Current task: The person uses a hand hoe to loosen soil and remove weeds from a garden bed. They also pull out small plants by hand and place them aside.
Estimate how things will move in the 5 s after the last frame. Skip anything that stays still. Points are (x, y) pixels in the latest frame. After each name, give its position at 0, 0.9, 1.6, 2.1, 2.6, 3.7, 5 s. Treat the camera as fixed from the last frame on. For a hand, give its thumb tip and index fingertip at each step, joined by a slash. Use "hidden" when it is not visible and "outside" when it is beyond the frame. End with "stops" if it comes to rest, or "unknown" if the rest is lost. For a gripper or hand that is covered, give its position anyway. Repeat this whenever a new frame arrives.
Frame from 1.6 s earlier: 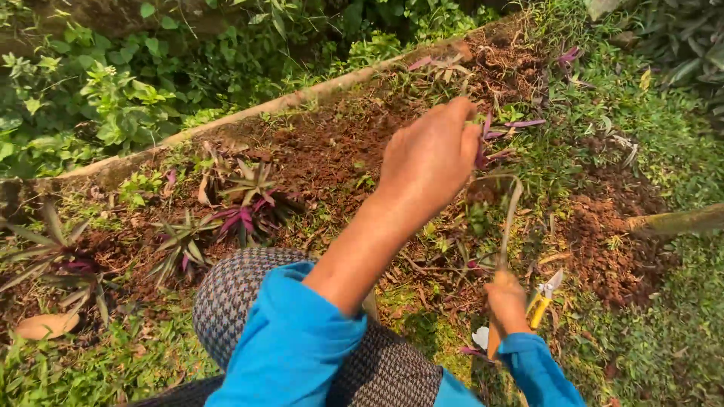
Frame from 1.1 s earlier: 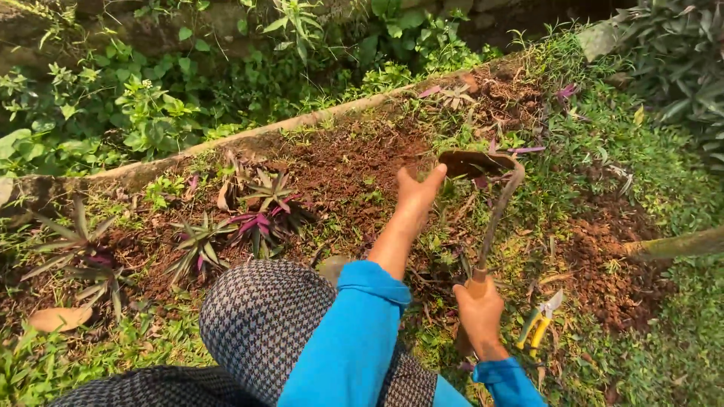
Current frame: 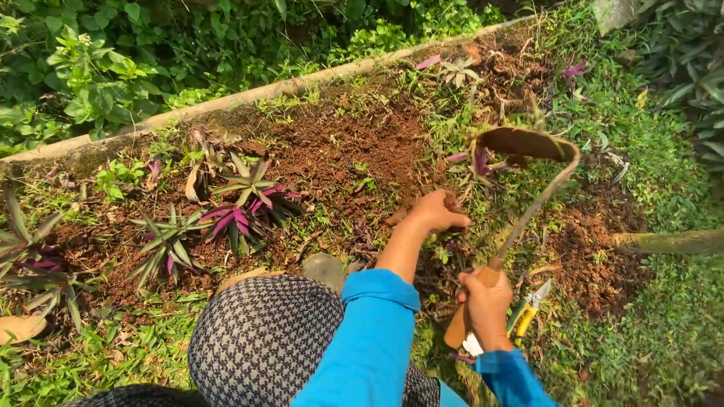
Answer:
hand hoe with wooden handle: (518, 230) (519, 271) (519, 271) (519, 271) (519, 264) (514, 46) (462, 113)
left hand: (464, 215)/(449, 194) (421, 149)/(405, 135) (431, 145)/(419, 121) (414, 145)/(396, 122) unknown
right hand: (463, 273)/(476, 273) (404, 279)/(401, 260) (490, 329)/(508, 336) (491, 323)/(510, 335) (476, 265)/(473, 273) (481, 101)/(493, 96) (441, 163)/(448, 151)

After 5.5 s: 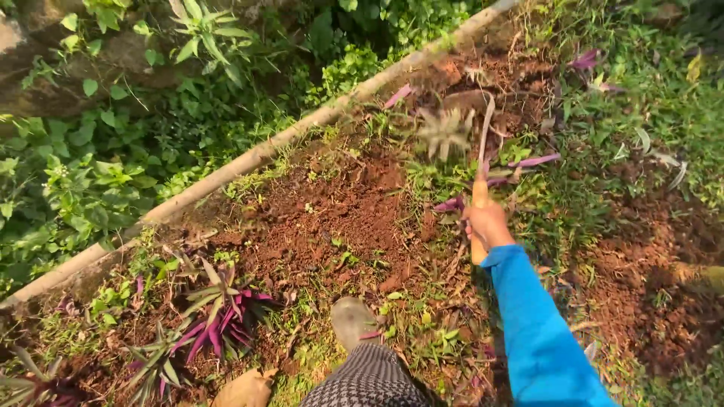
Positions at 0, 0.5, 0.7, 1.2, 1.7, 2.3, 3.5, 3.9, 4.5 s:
hand hoe with wooden handle: (482, 158) (590, 196) (635, 102) (465, 244) (558, 93) (495, 181) (622, 108) (483, 200) (687, 253)
small pale green rosette plant: (442, 132) hidden hidden hidden hidden hidden hidden (521, 266) (521, 266)
right hand: (465, 210)/(467, 209) (521, 266)/(534, 269) (540, 150)/(557, 151) (458, 300)/(474, 288) (506, 165)/(515, 157) (473, 239)/(475, 240) (537, 153)/(567, 137) (461, 254)/(465, 251) (570, 287)/(585, 293)

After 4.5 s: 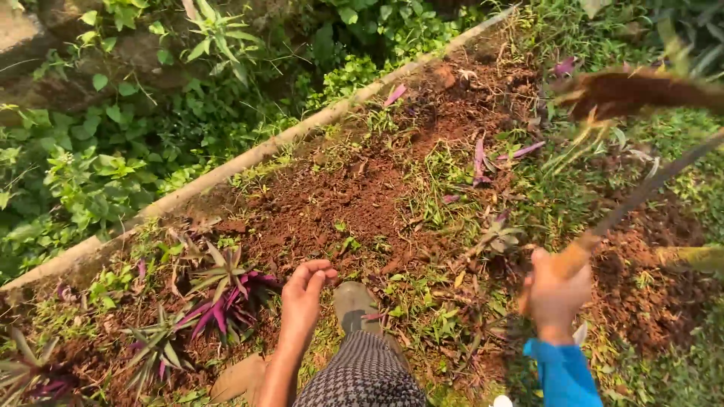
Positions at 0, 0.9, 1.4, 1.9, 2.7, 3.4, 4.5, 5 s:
hand hoe with wooden handle: (628, 206) (575, 112) (430, 216) (426, 139) (493, 138) (500, 119) (468, 118) (333, 249)
left hand: (321, 272)/(329, 265) (347, 254)/(352, 246) (314, 286)/(321, 280) (330, 271)/(337, 263) (409, 210)/(423, 213) (420, 202)/(432, 232) (409, 227)/(398, 216) (336, 304)/(336, 305)
right hand: (539, 251)/(553, 256) (496, 165)/(520, 154) (432, 265)/(434, 254) (398, 185)/(405, 183) (431, 185)/(448, 179) (440, 170)/(446, 172) (427, 149)/(427, 155) (335, 275)/(339, 289)

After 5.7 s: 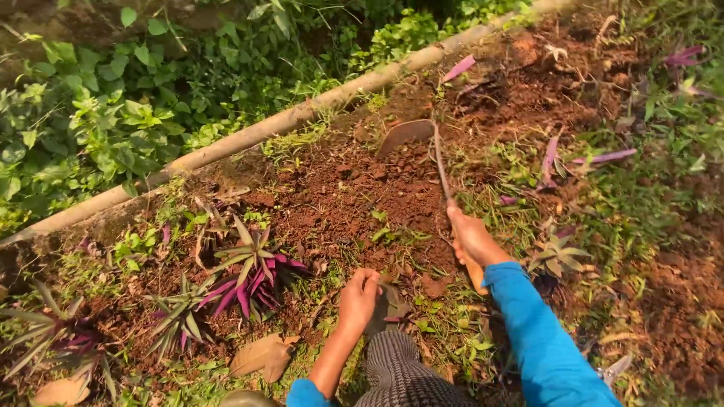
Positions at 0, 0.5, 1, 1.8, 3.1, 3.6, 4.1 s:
hand hoe with wooden handle: (445, 183) (524, 188) (413, 219) (404, 222) (416, 178) (651, 109) (517, 168)
left hand: (373, 278)/(374, 279) (441, 263)/(457, 268) (386, 290)/(410, 306) (372, 289)/(394, 291) (387, 242)/(385, 225) (489, 211)/(493, 213) (407, 260)/(411, 261)
right hand: (454, 212)/(452, 225) (479, 249)/(492, 248) (399, 271)/(404, 269) (381, 274)/(389, 265) (387, 215)/(392, 216) (570, 142)/(581, 150) (482, 212)/(482, 219)

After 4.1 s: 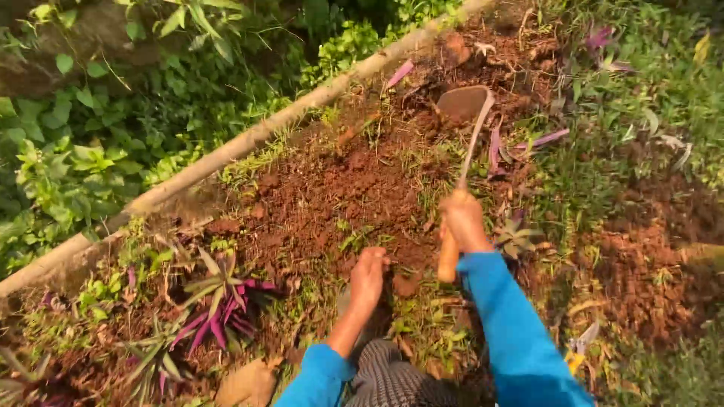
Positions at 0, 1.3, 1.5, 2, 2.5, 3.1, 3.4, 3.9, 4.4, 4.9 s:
hand hoe with wooden handle: (467, 162) (602, 105) (424, 145) (501, 139) (394, 224) (388, 227) (402, 289) (317, 149) (359, 241) (399, 281)
left hand: (379, 267)/(385, 268) (490, 154)/(495, 151) (388, 185)/(402, 211) (425, 204)/(429, 203) (389, 291)/(392, 289) (306, 330)/(319, 328) (220, 366)/(234, 358) outside/(17, 368) outside (143, 349)/(122, 350)
right hand: (442, 209)/(444, 215) (536, 125)/(528, 137) (400, 167)/(400, 179) (445, 175)/(443, 185) (382, 273)/(387, 274) (374, 264)/(378, 265) (402, 333)/(409, 329) (315, 193)/(323, 194) (370, 269)/(380, 277) (403, 327)/(419, 314)

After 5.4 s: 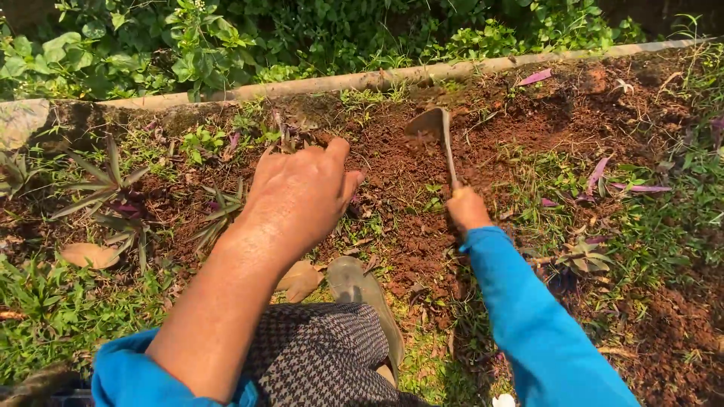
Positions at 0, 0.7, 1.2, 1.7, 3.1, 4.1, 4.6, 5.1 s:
hand hoe with wooden handle: (450, 167) (557, 155) (465, 258) (405, 136) (483, 167) (450, 173) (484, 255) (426, 190)
left hand: (356, 176)/(332, 168) (380, 180)/(353, 176) (358, 159)/(329, 159) (332, 144)/(304, 140) (350, 146)/(320, 146) (360, 152)/(329, 147) (363, 154)/(332, 148) (361, 159)/(330, 154)
right hand: (453, 189)/(458, 194) (511, 180)/(519, 178) (464, 310)/(475, 299) (390, 164)/(393, 166) (456, 212)/(472, 209) (441, 200)/(447, 195) (478, 301)/(490, 289) (422, 228)/(428, 222)

